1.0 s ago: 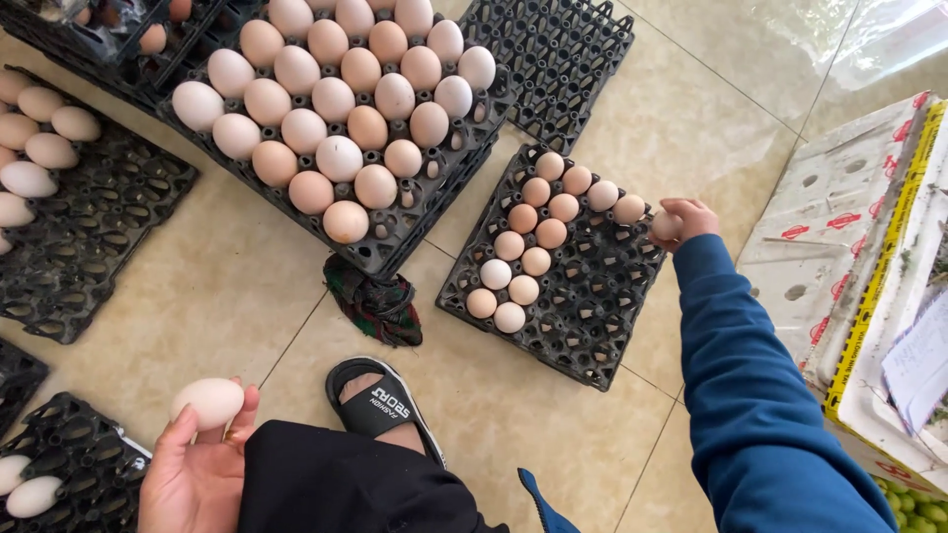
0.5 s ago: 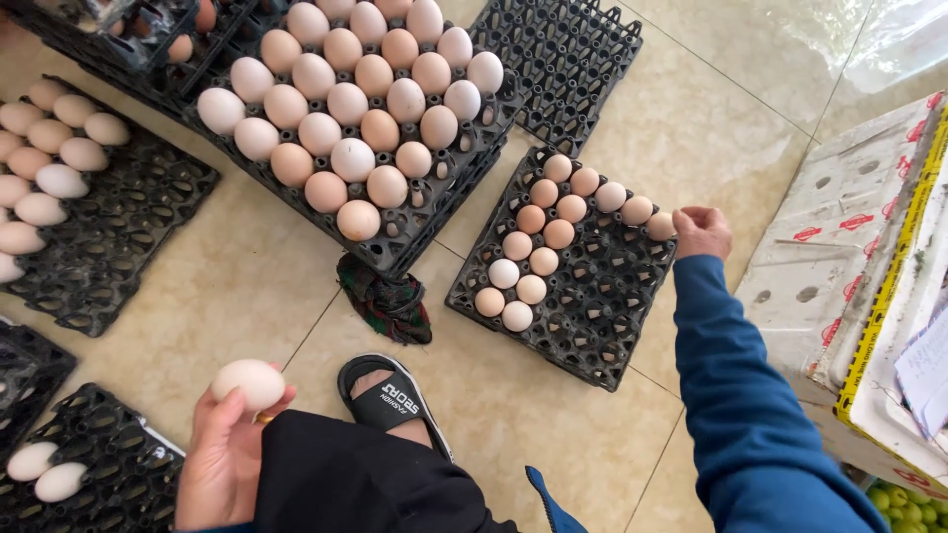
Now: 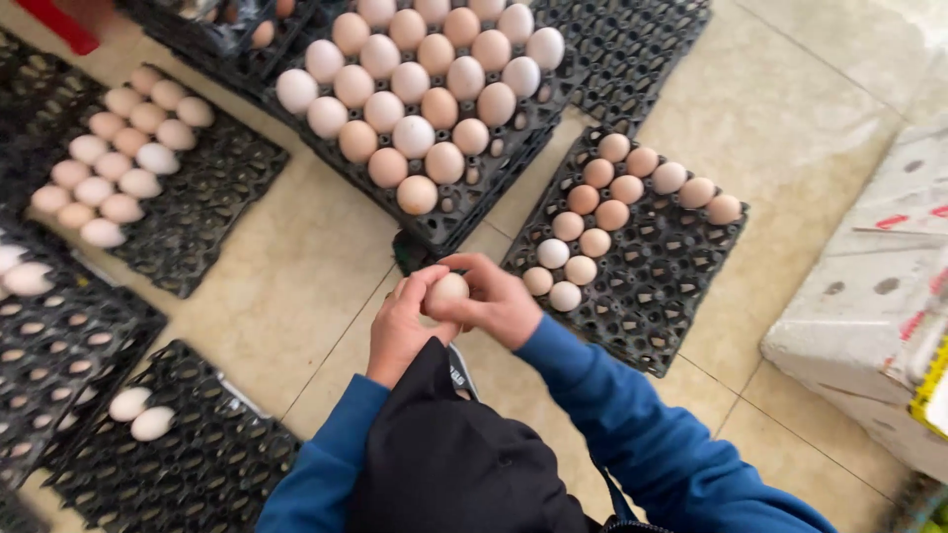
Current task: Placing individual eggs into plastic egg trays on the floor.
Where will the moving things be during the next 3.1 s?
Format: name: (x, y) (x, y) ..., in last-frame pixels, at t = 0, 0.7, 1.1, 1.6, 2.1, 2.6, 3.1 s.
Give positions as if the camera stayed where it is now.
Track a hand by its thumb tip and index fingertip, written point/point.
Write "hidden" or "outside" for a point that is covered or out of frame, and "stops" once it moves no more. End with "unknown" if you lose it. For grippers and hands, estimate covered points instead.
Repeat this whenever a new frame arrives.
cream egg: (446, 295) (661, 198) hidden hidden hidden hidden hidden
white egg: (151, 423) (151, 423) (151, 423) (151, 423) (168, 397) (168, 393) (109, 411)
white egg: (129, 403) (129, 403) (129, 403) (129, 403) (143, 379) (145, 373) (89, 393)
black plastic egg tray: (170, 452) (170, 452) (170, 452) (170, 452) (170, 452) (159, 474) (175, 459)
left hand: (461, 320)/(445, 273) (328, 372)/(310, 344) (267, 453)/(254, 444) (247, 472)/(250, 461) (217, 464)/(223, 448) (217, 458)/(223, 442) (153, 522)/(140, 524)
right hand: (439, 305)/(446, 258) (654, 193)/(670, 174) (538, 164)/(535, 147) (186, 367)/(150, 354) (204, 392)/(167, 378) (202, 386)/(163, 375) (160, 401)/(124, 379)

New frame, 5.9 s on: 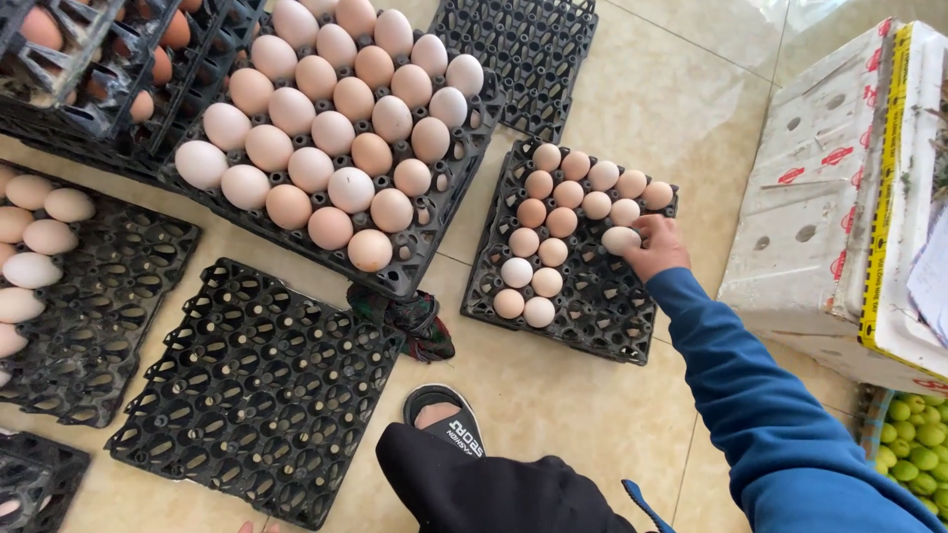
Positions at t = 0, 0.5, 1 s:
white egg: (621, 240) (653, 220) hidden
right hand: (633, 245)/(637, 222) (637, 231)/(661, 206) (638, 194)/(659, 172)

